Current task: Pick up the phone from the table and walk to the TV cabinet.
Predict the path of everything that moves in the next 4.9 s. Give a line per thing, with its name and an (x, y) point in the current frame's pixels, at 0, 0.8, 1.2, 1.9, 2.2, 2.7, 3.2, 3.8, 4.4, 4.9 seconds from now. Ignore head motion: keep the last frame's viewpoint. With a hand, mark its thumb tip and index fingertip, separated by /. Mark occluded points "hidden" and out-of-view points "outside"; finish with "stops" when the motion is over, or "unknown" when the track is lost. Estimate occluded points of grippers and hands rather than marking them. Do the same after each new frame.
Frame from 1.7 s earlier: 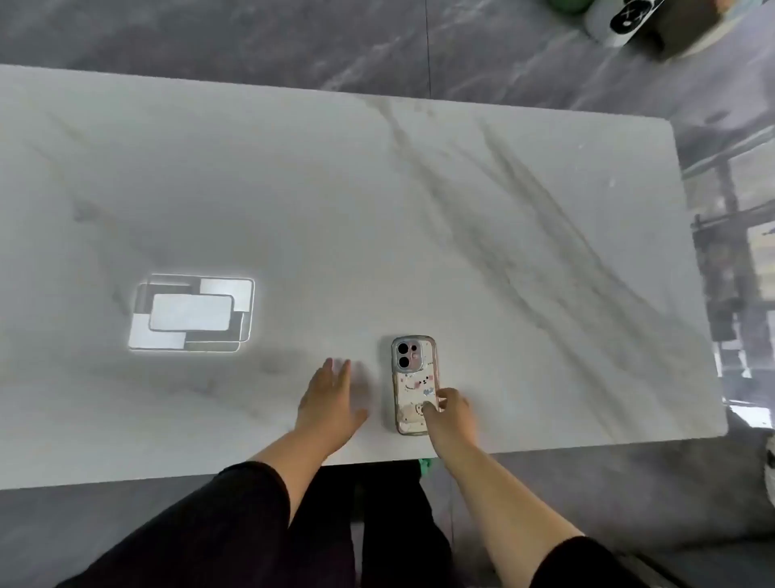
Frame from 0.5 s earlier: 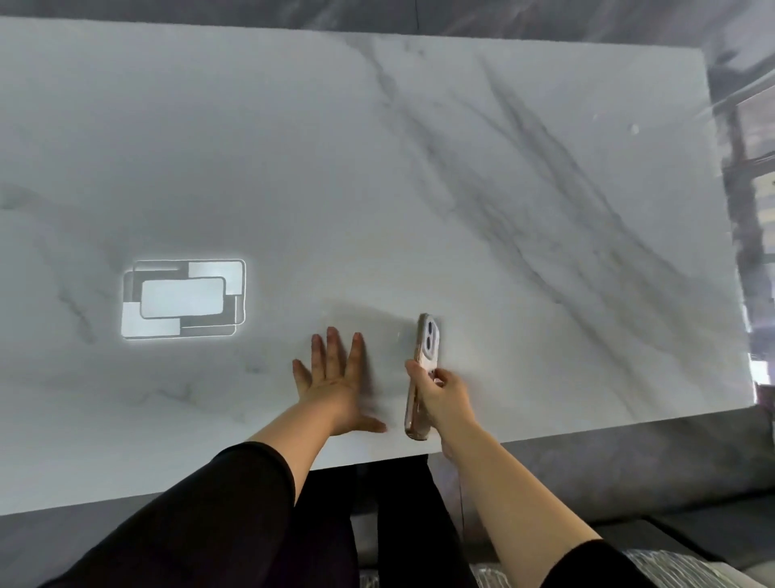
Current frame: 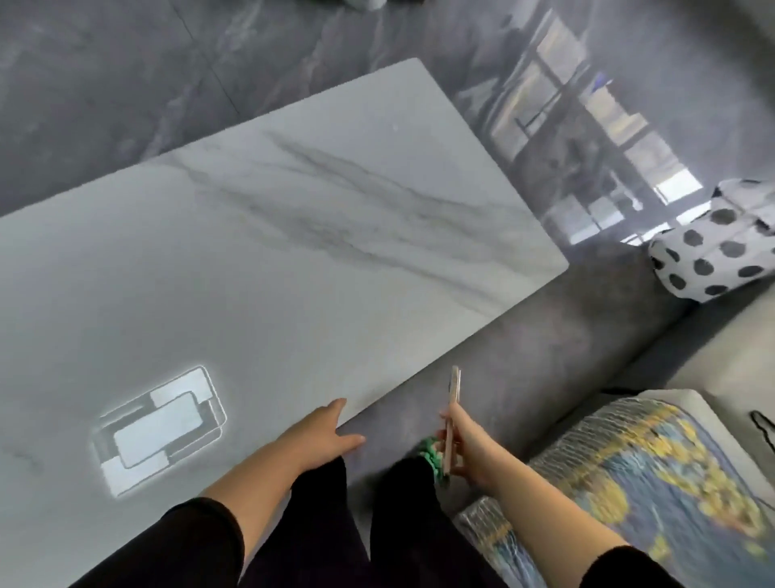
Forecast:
phone in cartoon case: (452, 422) (688, 447) (773, 340) (762, 181) (689, 88) (629, 9) outside outside outside outside
left hand: (365, 438)/(343, 394) (579, 356)/(565, 353) (655, 261)/(648, 267) (682, 161)/(678, 169) (614, 128)/(608, 142) (537, 15)/(540, 18) outside outside outside outside
right hand: (438, 415)/(438, 430) (686, 427)/(664, 453) (768, 318)/(746, 348) (752, 174)/(748, 194) (675, 84)/(679, 103) (614, 11)/(631, 19) outside outside outside outside

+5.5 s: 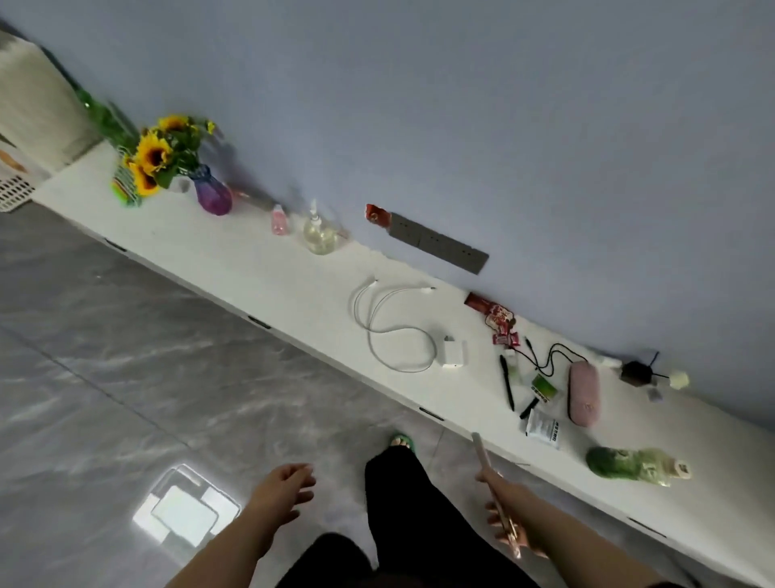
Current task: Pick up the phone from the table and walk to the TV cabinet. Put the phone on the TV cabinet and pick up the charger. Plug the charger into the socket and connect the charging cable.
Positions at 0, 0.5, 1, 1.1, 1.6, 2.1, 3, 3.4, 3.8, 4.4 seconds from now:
phone in cartoon case: (496, 495) (418, 345) (348, 300) (341, 301) (363, 308) stops
white charger plug: (452, 353) (452, 353) (452, 353) (452, 353) (452, 353) (452, 353) (452, 346) (458, 355) (434, 313) (460, 274)
left hand: (309, 467)/(312, 472) (295, 330)/(299, 335) (312, 283)/(314, 276) (319, 292)/(321, 267) (332, 318)/(333, 272) (336, 321)/(338, 273) (378, 306)/(352, 276) (385, 314)/(351, 278) stops
right hand: (476, 477)/(479, 503) (403, 327)/(406, 348) (336, 293)/(342, 300) (327, 289)/(335, 301) (347, 301)/(379, 309) (347, 300)/(381, 307) (434, 337)/(453, 327) (447, 349)/(465, 347) (430, 301)/(438, 307) (460, 265)/(454, 268)

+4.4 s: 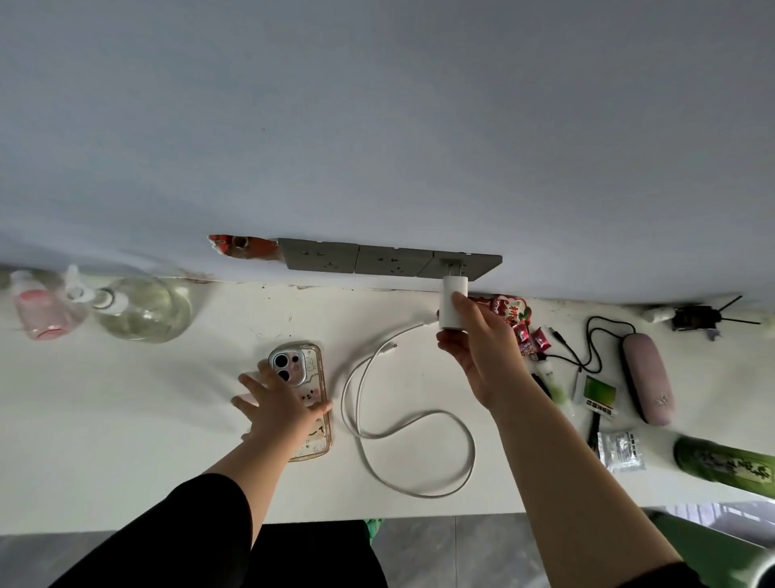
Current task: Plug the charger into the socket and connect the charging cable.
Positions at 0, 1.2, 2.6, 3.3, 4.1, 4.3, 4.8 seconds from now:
white charging cable: (402, 422) (402, 422) (402, 422) (391, 453) (396, 453) (420, 462) (433, 456)
right hand: (456, 297)/(445, 305) (454, 291)/(445, 295) (416, 353)/(414, 356) (371, 414)/(382, 413) (407, 377)/(401, 364) (445, 359)/(426, 356) (448, 351)/(429, 348)

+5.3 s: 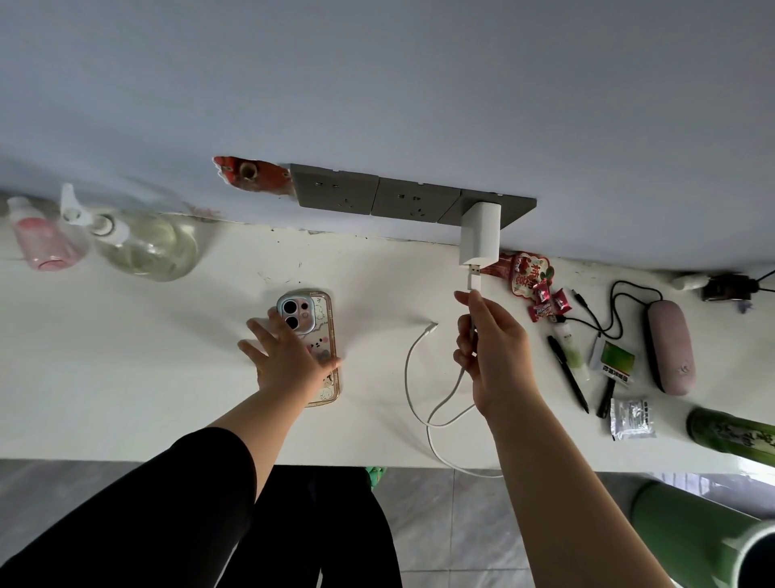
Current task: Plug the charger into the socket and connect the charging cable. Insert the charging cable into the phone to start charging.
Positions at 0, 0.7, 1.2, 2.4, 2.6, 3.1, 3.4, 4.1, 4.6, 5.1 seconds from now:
phone in cartoon case: (310, 347) (310, 347) (310, 347) (310, 347) (310, 348) (315, 350) (307, 362) (223, 497) (236, 575) (264, 582)
white charging cable: (443, 406) (434, 395) (436, 390) (449, 384) (448, 383) (453, 381) (464, 381) hidden hidden hidden
left hand: (345, 356)/(266, 312) (343, 357)/(266, 313) (343, 357)/(267, 314) (327, 362)/(269, 306) (293, 358)/(339, 327) (300, 360)/(348, 334) (297, 400)/(315, 334) outside/(231, 412) outside/(245, 502) outside/(291, 501)
right hand: (470, 294)/(452, 296) (468, 281)/(450, 285) (471, 278)/(454, 283) (356, 366)/(346, 370) (361, 380)/(350, 385) (371, 367)/(358, 377) (387, 363)/(370, 369) outside unknown

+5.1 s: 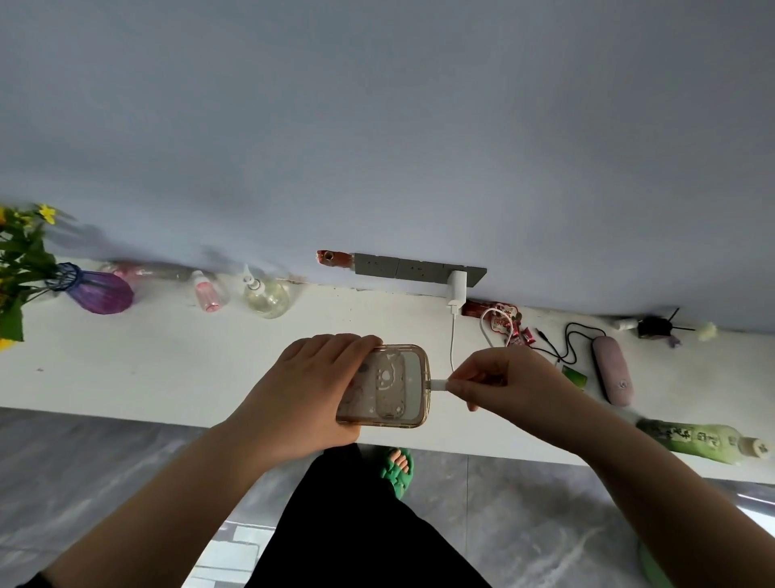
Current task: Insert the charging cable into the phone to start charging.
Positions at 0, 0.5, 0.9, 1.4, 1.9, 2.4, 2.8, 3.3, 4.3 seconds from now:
phone in cartoon case: (360, 386) (364, 380) (366, 386) (362, 387) (366, 399) (344, 386) (339, 369) (343, 352) (338, 351)
white charging cable: (453, 349) (453, 343) (451, 345) (450, 346) (453, 343) (430, 375) (431, 367) (450, 355) (450, 359)
left hand: (357, 426)/(372, 346) (364, 421)/(375, 344) (367, 430)/(373, 352) (362, 433)/(371, 353) (373, 440)/(374, 365) (307, 319)/(321, 361) (299, 342)/(304, 348) (303, 355)/(308, 339) (296, 353)/(299, 343)
right hand: (447, 383)/(448, 393) (446, 373)/(448, 384) (444, 378)/(446, 388) (437, 383)/(438, 392) (404, 438)/(396, 366) (391, 364)/(366, 411) (370, 362)/(362, 384) (373, 339)/(373, 354) (382, 344)/(381, 350)

